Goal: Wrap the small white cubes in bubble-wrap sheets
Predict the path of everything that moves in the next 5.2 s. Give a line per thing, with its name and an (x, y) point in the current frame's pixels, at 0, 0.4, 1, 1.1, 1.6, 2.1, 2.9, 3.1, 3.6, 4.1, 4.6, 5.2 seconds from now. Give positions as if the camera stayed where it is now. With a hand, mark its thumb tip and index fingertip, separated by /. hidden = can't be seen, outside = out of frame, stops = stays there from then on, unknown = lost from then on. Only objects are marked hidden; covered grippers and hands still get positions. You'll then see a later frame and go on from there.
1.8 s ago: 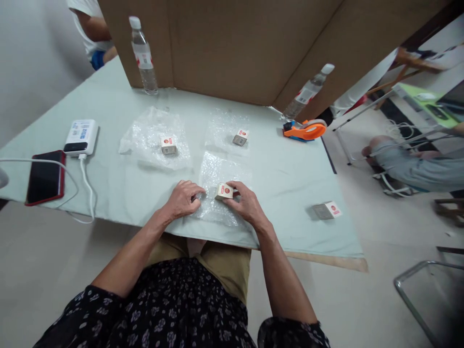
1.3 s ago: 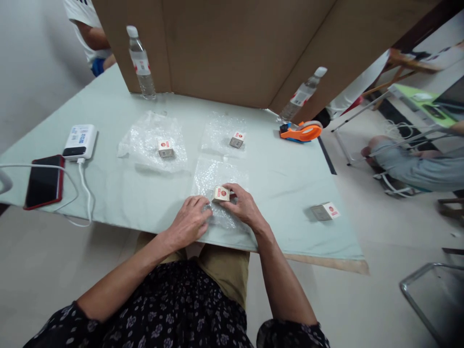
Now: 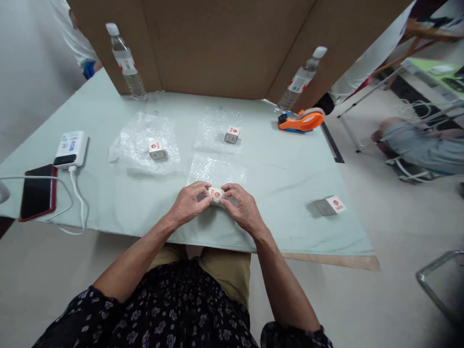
small white cube with red logo: (216, 195) (218, 199) (218, 199) (218, 199) (218, 201) (214, 199) hidden hidden hidden (221, 202) stops
clear bubble-wrap sheet: (217, 182) (220, 182) (219, 183) (220, 184) (221, 187) (219, 183) (218, 184) (224, 184) (230, 184) (229, 191) (224, 186) (222, 185)
left hand: (210, 196)/(208, 200) (212, 197)/(208, 202) (216, 197)/(209, 203) (215, 197)/(209, 203) (214, 198)/(212, 196) (199, 195)/(203, 190) (197, 197)/(192, 194) (207, 196)/(203, 197) (211, 203)/(216, 204) (216, 203)/(219, 201) (215, 204)/(219, 205) (216, 206)/(223, 194)
right hand: (222, 199)/(222, 201) (224, 200)/(224, 203) (223, 200)/(224, 203) (223, 199)/(225, 204) (237, 200)/(236, 199) (217, 207)/(212, 199) (214, 201)/(211, 201) (212, 201)/(211, 198) (225, 210)/(216, 203) (241, 207)/(252, 198) (227, 199)/(237, 185) (222, 204)/(219, 189)

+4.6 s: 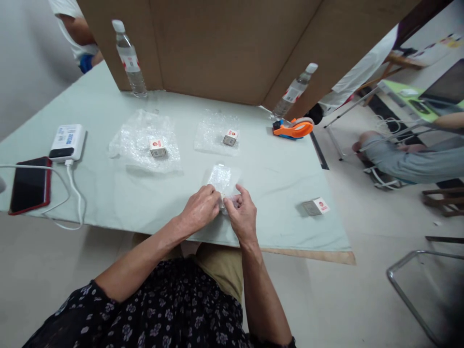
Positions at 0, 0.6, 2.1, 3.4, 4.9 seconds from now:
clear bubble-wrap sheet: (223, 186) (221, 185) (221, 188) (218, 202) (218, 198)
left hand: (215, 202)/(218, 204) (215, 204)/(222, 193) (217, 202)/(228, 194) (211, 202)/(215, 197) (218, 197)/(217, 178)
right hand: (226, 198)/(235, 185) (222, 202)/(218, 188) (221, 174)/(229, 181) (220, 208)/(217, 198) (223, 184)/(222, 186)

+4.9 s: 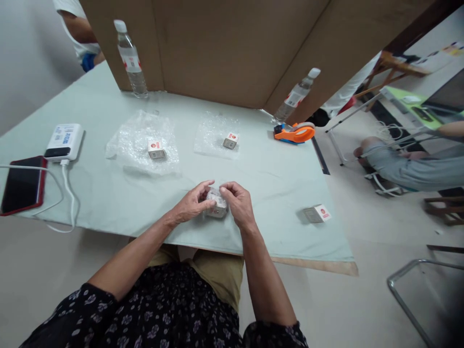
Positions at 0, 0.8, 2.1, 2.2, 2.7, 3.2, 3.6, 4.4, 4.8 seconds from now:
small white cube with red logo: (216, 205) (216, 204) (215, 203) (216, 203) (259, 181) (283, 167) stops
clear bubble-wrap sheet: (216, 203) (215, 201) (215, 201) (216, 201) (258, 181) (282, 167) stops
small white cube with red logo: (231, 141) (231, 141) (231, 141) (231, 141) (231, 141) (231, 141) (232, 142) (221, 195) (217, 197)
clear bubble-wrap sheet: (217, 135) (217, 135) (217, 135) (217, 135) (217, 135) (217, 135) (220, 137) (214, 193) (213, 194)
left hand: (216, 202)/(215, 182) (216, 204)/(215, 179) (214, 199)/(215, 180) (214, 199)/(215, 181) (221, 196)/(219, 178) (217, 186)/(223, 178) (216, 154)/(217, 156) (203, 226)/(208, 226) (202, 229)/(206, 229)
right hand: (221, 188)/(221, 190) (221, 189)/(220, 191) (217, 211)/(219, 188) (217, 212)/(222, 186) (255, 186)/(260, 173) (275, 170)/(282, 155) (235, 147)/(240, 132) (223, 201)/(223, 188) (220, 204)/(220, 190)

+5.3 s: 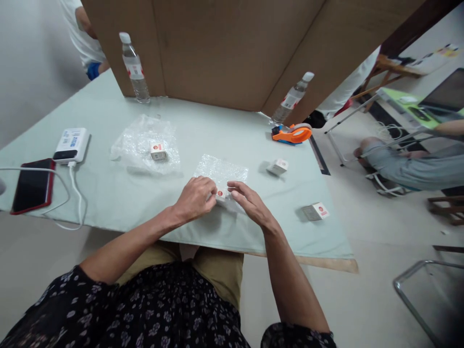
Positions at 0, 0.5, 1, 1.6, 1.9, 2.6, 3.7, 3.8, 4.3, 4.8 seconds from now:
clear bubble-wrap sheet: (220, 180) (224, 177) (223, 181) (222, 182) (221, 182) (224, 180) (228, 186) (228, 187) (227, 185) (220, 184)
left hand: (212, 194)/(215, 196) (214, 189)/(214, 189) (216, 193)/(216, 195) (207, 190)/(210, 184) (196, 191)/(201, 184) (200, 191)/(197, 192) (217, 201)/(218, 201) stops
right hand: (230, 193)/(226, 184) (227, 193)/(227, 196) (227, 196)/(226, 198) (219, 204)/(214, 200) (213, 201)/(212, 197) (212, 200)/(213, 198) (238, 202)/(247, 195) (235, 199)/(245, 194) (233, 198)/(240, 208) (224, 196)/(223, 201)

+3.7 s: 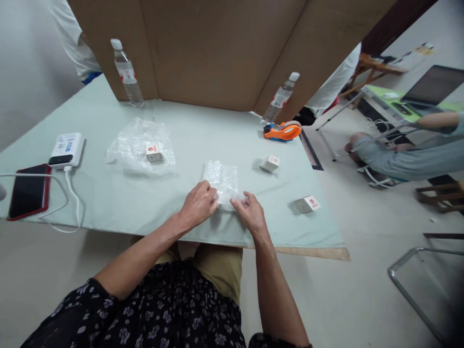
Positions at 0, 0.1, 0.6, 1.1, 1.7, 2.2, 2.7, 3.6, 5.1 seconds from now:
clear bubble-wrap sheet: (223, 184) (222, 184) (222, 182) (215, 182) (214, 180) (215, 181) (217, 183) (211, 193) (209, 194)
left hand: (213, 199)/(214, 199) (213, 199)/(214, 199) (214, 198)/(215, 200) (213, 198)/(214, 199) (215, 198)/(215, 183) (216, 198)/(220, 188) (216, 198)/(220, 190) (213, 196)/(208, 179) (209, 197)/(208, 177)
right hand: (233, 198)/(242, 192) (230, 196)/(240, 191) (228, 195)/(235, 204) (219, 193)/(218, 198) (220, 203)/(213, 197) (223, 186)/(218, 183) (215, 168)/(221, 172) (218, 187)/(218, 188) (210, 190)/(209, 185)

